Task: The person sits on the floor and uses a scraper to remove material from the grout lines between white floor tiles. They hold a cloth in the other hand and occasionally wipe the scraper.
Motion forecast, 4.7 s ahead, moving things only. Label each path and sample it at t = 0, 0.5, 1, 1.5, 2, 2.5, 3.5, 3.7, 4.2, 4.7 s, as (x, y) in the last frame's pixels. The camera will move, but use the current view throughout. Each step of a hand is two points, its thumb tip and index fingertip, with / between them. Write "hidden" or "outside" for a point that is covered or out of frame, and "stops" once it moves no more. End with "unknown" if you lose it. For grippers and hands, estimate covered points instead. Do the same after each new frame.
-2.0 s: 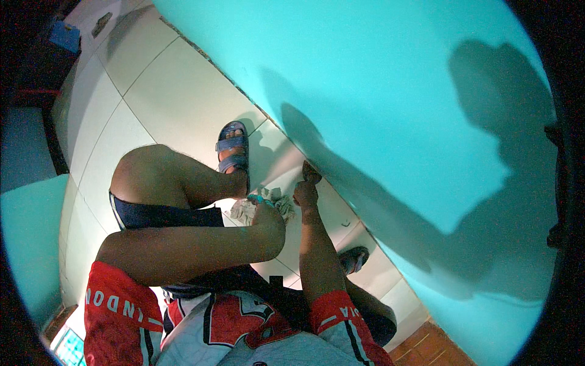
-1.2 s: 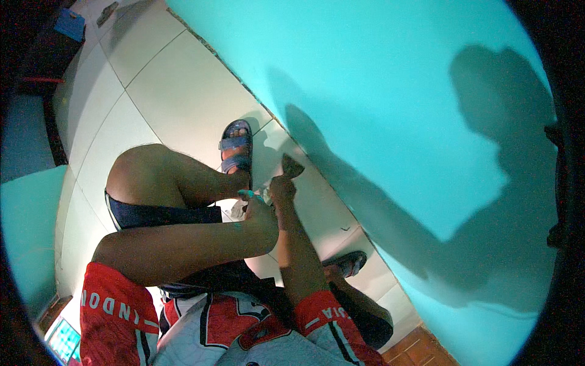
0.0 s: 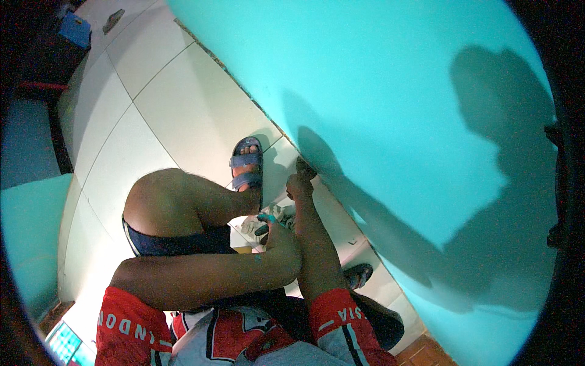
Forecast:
metal scraper with a wide blade: (304, 170) (294, 174) (298, 163) (291, 172) (314, 206) (329, 230) (310, 230) (307, 232) (312, 236) (348, 241)
left hand: (274, 255)/(273, 249) (273, 260)/(271, 250) (273, 262)/(271, 252) (275, 265)/(273, 256) (285, 253)/(283, 243) (289, 229)/(289, 219) (273, 221)/(280, 208) (271, 226)/(278, 211) (266, 240)/(266, 234) (290, 261)/(299, 243)
right hand: (291, 188)/(293, 188) (285, 185)/(288, 186) (282, 176)/(285, 178) (282, 186)/(286, 187) (302, 224)/(307, 220) (315, 247)/(321, 239) (299, 239)/(299, 239) (298, 240)/(298, 241) (302, 241)/(303, 242) (342, 244)/(343, 241)

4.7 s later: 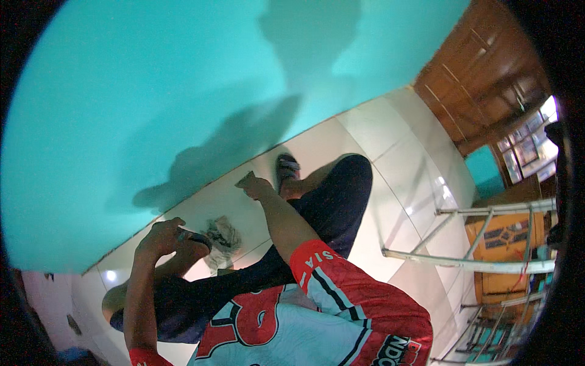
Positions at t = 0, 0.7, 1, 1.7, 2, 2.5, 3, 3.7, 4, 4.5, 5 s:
metal scraper with a wide blade: (247, 182) (386, 132) (426, 147) (326, 170) (326, 160) (325, 156) (323, 152) (317, 153) (313, 153) (307, 144) (308, 140)
left hand: (188, 239)/(182, 228) (276, 228)/(283, 207) (298, 201)/(303, 184) (300, 209)/(298, 203) (298, 199)/(295, 192) (288, 184)/(281, 180) (292, 180)/(285, 177) (294, 181)/(286, 177) (297, 182)/(290, 176) (300, 183)/(294, 174) (295, 183)/(288, 176)
right hand: (247, 188)/(249, 186) (382, 144)/(384, 137) (424, 152)/(421, 156) (331, 179)/(331, 178) (332, 168)/(331, 168) (331, 166)/(328, 162) (329, 164)/(326, 159) (322, 163)/(319, 159) (318, 162)/(315, 159) (310, 155)/(309, 154) (308, 144)/(310, 155)

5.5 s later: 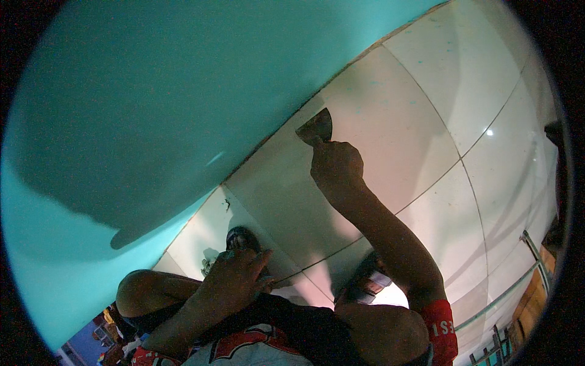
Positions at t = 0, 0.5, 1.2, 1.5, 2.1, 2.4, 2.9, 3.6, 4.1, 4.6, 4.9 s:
metal scraper with a wide blade: (317, 130) (312, 129) (331, 121) (329, 117) (329, 109) (326, 119) (338, 98) (349, 99) (348, 98) (349, 99) (376, 113)
left hand: (269, 283)/(266, 252) (268, 280)/(265, 252) (281, 308)/(279, 275) (277, 295)/(274, 267) (282, 283)/(276, 257) (281, 283)/(276, 256) (274, 294)/(272, 257) (271, 287)/(265, 258) (271, 292)/(266, 258) (277, 285)/(270, 258) (271, 295)/(264, 260)
right hand: (322, 158)/(324, 158) (318, 157)/(321, 156) (339, 143)/(340, 140) (334, 137)/(337, 136) (334, 136)/(329, 125) (333, 146)/(332, 134) (339, 123)/(342, 113) (352, 114)/(351, 104) (350, 111)/(349, 102) (352, 119)/(354, 114) (381, 144)/(382, 136)

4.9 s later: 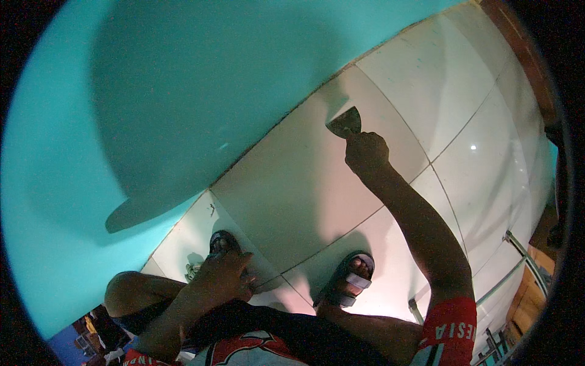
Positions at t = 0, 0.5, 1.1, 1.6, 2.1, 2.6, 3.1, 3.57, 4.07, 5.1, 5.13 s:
metal scraper with a wide blade: (347, 125) (349, 124) (352, 130) (347, 117) (338, 103) (339, 98) (335, 98) (331, 96) (342, 91) (352, 86) (353, 86)
left hand: (251, 290)/(245, 257) (253, 277)/(247, 255) (252, 277)/(247, 254) (255, 275)/(249, 253) (257, 288)/(253, 250) (257, 275)/(254, 251) (254, 274)/(250, 251) (256, 274)/(251, 250) (257, 275)/(250, 251) (254, 271)/(250, 250) (253, 272)/(250, 251)
right hand: (352, 153)/(354, 146) (361, 150)/(361, 145) (363, 156)/(367, 153) (353, 143)/(357, 139) (338, 118)/(342, 111) (343, 115)/(343, 109) (340, 115)/(341, 108) (333, 114)/(336, 107) (349, 109)/(350, 106) (356, 100)/(356, 92) (358, 101)/(357, 94)

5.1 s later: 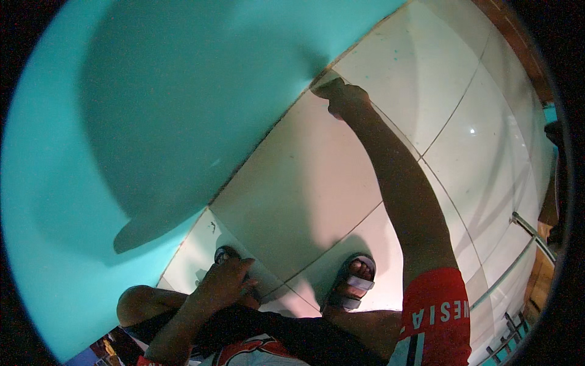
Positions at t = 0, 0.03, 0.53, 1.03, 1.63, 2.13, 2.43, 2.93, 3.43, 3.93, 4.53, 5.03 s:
metal scraper with a wide blade: (331, 91) (332, 91) (331, 89) (334, 92) (337, 105) (335, 100) (330, 94) (344, 110) (355, 133) (340, 120) (363, 102) (358, 86)
right hand: (337, 105)/(336, 97) (338, 106)/(338, 98) (338, 102)/(339, 94) (343, 113)/(343, 106) (342, 123)/(343, 116) (341, 119)/(343, 115) (335, 115)/(338, 110) (353, 136)/(356, 131) (365, 141)/(368, 139) (350, 140)/(352, 137) (370, 116)/(366, 110) (366, 102)/(365, 94)

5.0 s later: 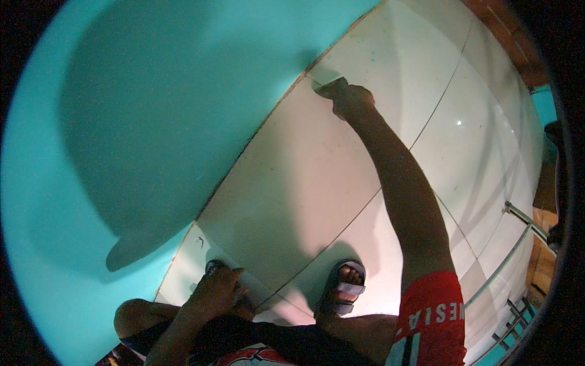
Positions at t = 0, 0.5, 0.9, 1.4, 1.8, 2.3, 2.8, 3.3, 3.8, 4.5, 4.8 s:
metal scraper with a wide blade: (335, 91) (340, 89) (339, 95) (337, 100) (327, 98) (322, 110) (313, 97) (307, 89) (348, 155) (349, 135) (337, 123)
right hand: (344, 106)/(342, 97) (335, 94)/(345, 88) (334, 103)/(340, 102) (333, 107)/(341, 108) (337, 116)/(334, 109) (340, 123)/(334, 116) (325, 115)/(328, 110) (316, 107)/(321, 104) (361, 166)/(362, 161) (359, 144)/(364, 142) (350, 133)/(352, 129)

